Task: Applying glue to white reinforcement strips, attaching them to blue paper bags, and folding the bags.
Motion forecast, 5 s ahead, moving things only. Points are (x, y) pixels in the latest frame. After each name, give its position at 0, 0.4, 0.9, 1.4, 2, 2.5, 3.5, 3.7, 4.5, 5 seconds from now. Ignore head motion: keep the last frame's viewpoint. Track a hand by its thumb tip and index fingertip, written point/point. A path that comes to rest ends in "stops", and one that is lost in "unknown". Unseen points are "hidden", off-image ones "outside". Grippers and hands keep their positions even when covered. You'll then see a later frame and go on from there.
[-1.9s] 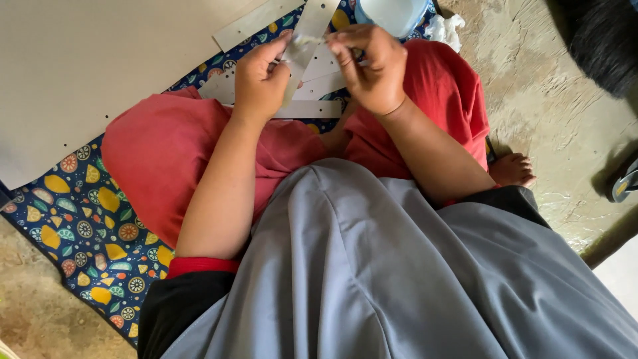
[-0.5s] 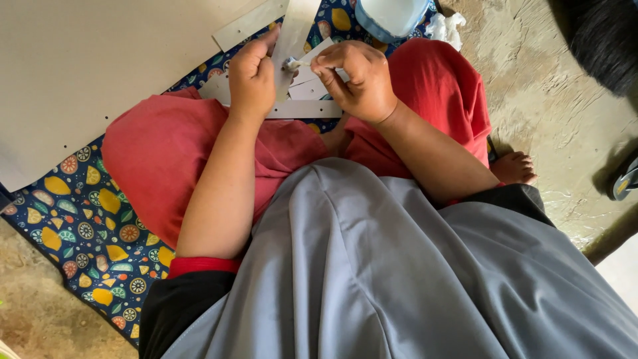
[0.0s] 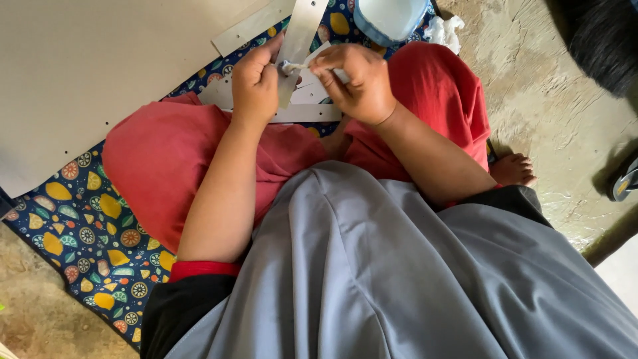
white reinforcement strip with two holes: (298, 45) (301, 47) (300, 39) (307, 43) (265, 33) (184, 28) (257, 28) (280, 20) outside outside
white reinforcement strip with two holes: (254, 27) (254, 27) (254, 27) (254, 27) (254, 27) (254, 27) (254, 27) (254, 27) (259, 1) outside
thin glue applicator stick: (304, 67) (345, 21) (342, 21) (338, 22) (406, 18) (435, 16) (445, 10) stops
left hand: (270, 69)/(282, 38) (273, 74)/(288, 41) (269, 71)/(285, 43) (276, 73)/(292, 38) (250, 69)/(253, 31) (190, 51)/(162, 15) (249, 54)/(212, 6) (279, 66)/(256, 8) (260, 25)/outside (290, 57)/(279, 9)
right hand: (315, 71)/(323, 66) (354, 28)/(367, 27) (332, 73)/(338, 72) (345, 47)/(358, 48) (425, 8)/(443, 19) (449, 12)/(453, 4) (373, 9)/outside (288, 30)/(266, 13) outside outside

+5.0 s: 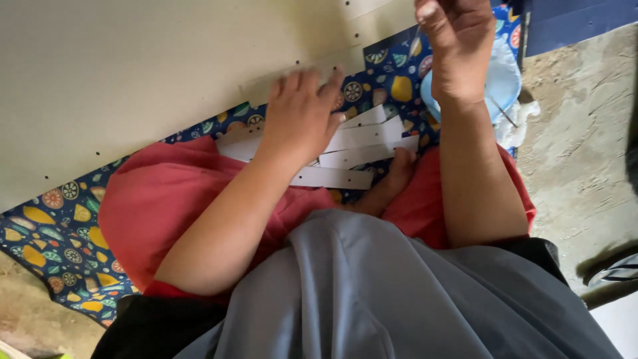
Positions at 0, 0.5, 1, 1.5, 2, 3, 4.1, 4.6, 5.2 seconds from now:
white reinforcement strip with two holes: (402, 29) (363, 18) (346, 46) (331, 48) (328, 58) (331, 57) (334, 55) (337, 54) (346, 46)
white reinforcement strip with two holes: (317, 72) (350, 130) stops
left hand: (335, 119)/(337, 75) (314, 92)/(313, 63) (311, 64)/(314, 31) (287, 71)/(290, 43) (281, 83)/(283, 62) (283, 87)/(285, 59) (281, 70)/(290, 53) (299, 62)/(306, 56) (298, 64)/(304, 54)
right hand: (420, 11)/(425, 3) (382, 48)/(403, 11) (366, 60)/(367, 26) (364, 55)/(362, 22) (368, 61)/(365, 29) (380, 43)/(377, 28) (382, 42)/(379, 29) (370, 43)/(361, 39) (335, 74)/(326, 61)

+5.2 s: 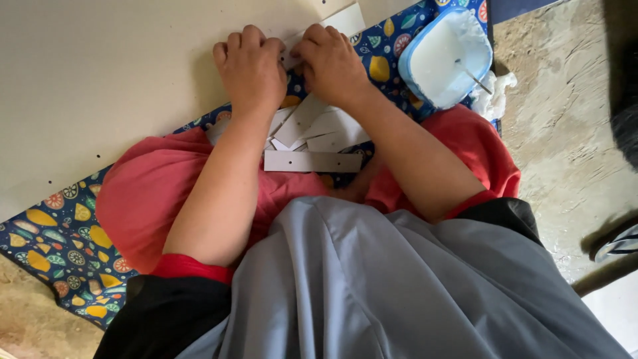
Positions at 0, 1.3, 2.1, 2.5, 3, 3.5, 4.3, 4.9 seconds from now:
white reinforcement strip with two holes: (317, 36) hidden (294, 44) stops
white reinforcement strip with two holes: (307, 113) hidden (85, 260) (77, 170) (84, 129) (108, 130) (102, 142) (102, 142)
left hand: (272, 57)/(277, 46) (278, 90)/(248, 57) (60, 312)/outside (40, 227)/(1, 237) (94, 189)/(50, 183) (107, 175)/(61, 171) (107, 176)/(76, 164) (106, 179)/(74, 167)
right hand: (309, 64)/(298, 52) (300, 97)/(293, 58) (194, 203)/(145, 193) (139, 163)/(92, 149) (133, 129)/(113, 103) (149, 128)/(123, 108) (142, 139)/(116, 119) (146, 126)/(125, 115)

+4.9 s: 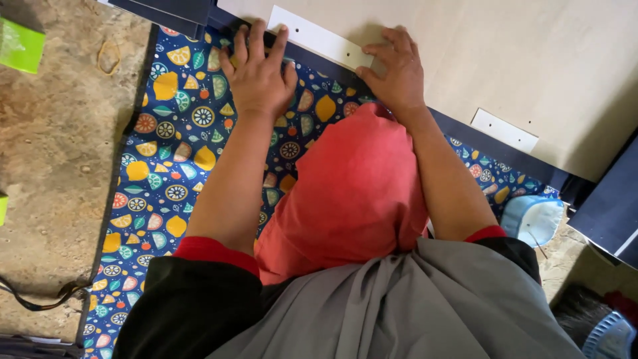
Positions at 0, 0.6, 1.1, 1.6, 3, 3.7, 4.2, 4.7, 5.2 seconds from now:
white reinforcement strip with two holes: (321, 41) (318, 42) (315, 40) (318, 41) outside stops
left hand: (286, 62)/(282, 28) (282, 63)/(276, 28) (283, 63)/(274, 26) (287, 62)/(289, 26) (279, 65)/(281, 31) (308, 14)/(278, 2) (298, 10)/outside (494, 74)/(485, 65) (443, 108)/(465, 69)
right hand: (363, 71)/(367, 51) (358, 71)/(362, 51) (357, 70)/(361, 51) (357, 61)/(360, 53) (423, 93)/(434, 71) (487, 192)/(488, 178) (469, 188)/(473, 176) (491, 172)/(491, 159) (488, 160)/(488, 154)

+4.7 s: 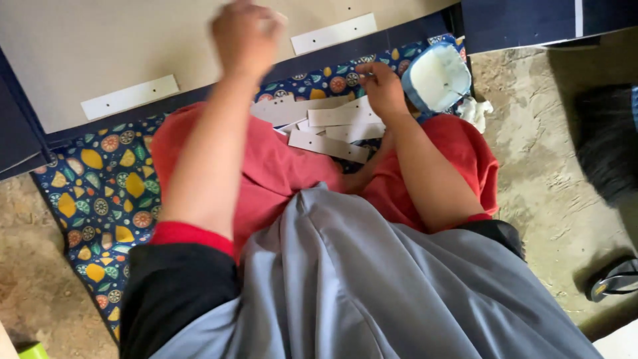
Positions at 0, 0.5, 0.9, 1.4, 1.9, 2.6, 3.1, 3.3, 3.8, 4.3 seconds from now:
white reinforcement strip with two holes: (334, 34) (334, 34) (334, 34) (334, 34) (334, 34) (334, 34) (334, 34) (334, 34) (334, 34) (320, 42)
white reinforcement strip with two holes: (130, 98) (130, 98) (130, 98) (130, 98) (130, 98) (130, 98) (130, 98) (130, 98) (130, 98) (99, 98)
navy paper bag sheet with beige inside: (189, 40) (189, 40) (189, 40) (189, 40) (189, 40) (189, 40) (189, 40) (189, 40) (204, 3) (201, 2)
left hand: (273, 19)/(263, 19) (290, 69)/(272, 29) (288, 65)/(266, 26) (285, 52)/(256, 28) (285, 52)/(259, 27) (294, 64)/(261, 24) (296, 65)/(262, 25) (293, 68)/(266, 29) (288, 54)/(267, 37) (297, 63)/(276, 35)
right hand: (368, 80)/(359, 70) (351, 76)/(347, 72) (377, 39)/(402, 25) (409, 14)/(431, 20) (423, 13)/(441, 21) (419, 12)/(440, 13) (418, 16)/(435, 13) (424, 20)/(441, 20) (427, 12)/(448, 22) outside

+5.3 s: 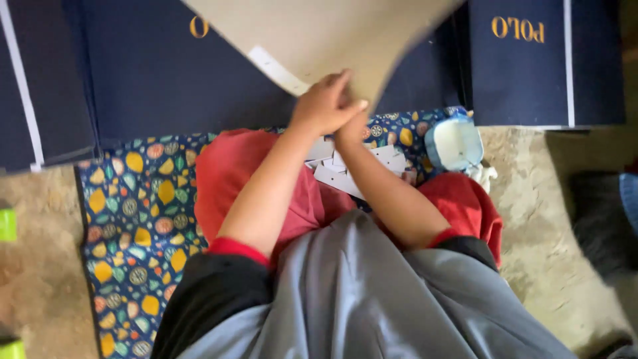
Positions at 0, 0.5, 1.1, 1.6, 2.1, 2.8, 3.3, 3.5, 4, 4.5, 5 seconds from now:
white reinforcement strip with two holes: (278, 72) (221, 74) hidden hidden hidden hidden hidden hidden hidden hidden hidden
navy paper bag sheet with beige inside: (329, 38) (325, 55) (295, 63) (288, 70) (285, 78) (284, 80) (291, 81) (292, 77) (297, 84) (297, 84) (305, 69)
left hand: (361, 106)/(349, 78) (269, 98)/(259, 78) (192, 93)/(166, 72) (207, 92)/(176, 65) (237, 116)/(231, 92) (235, 116)/(230, 96) (238, 115)/(233, 98) (236, 114)/(231, 94) (248, 121)/(231, 100) (255, 123)/(232, 99) (233, 95)/(236, 88)
right hand: (339, 121)/(344, 110) (323, 114)/(316, 90) (297, 104)/(288, 60) (295, 105)/(284, 66) (292, 98)/(281, 71) (291, 105)/(283, 78) (289, 105)/(284, 80) (290, 106)/(285, 79) (285, 114)/(283, 83) (290, 114)/(285, 85) (307, 87)/(303, 74)

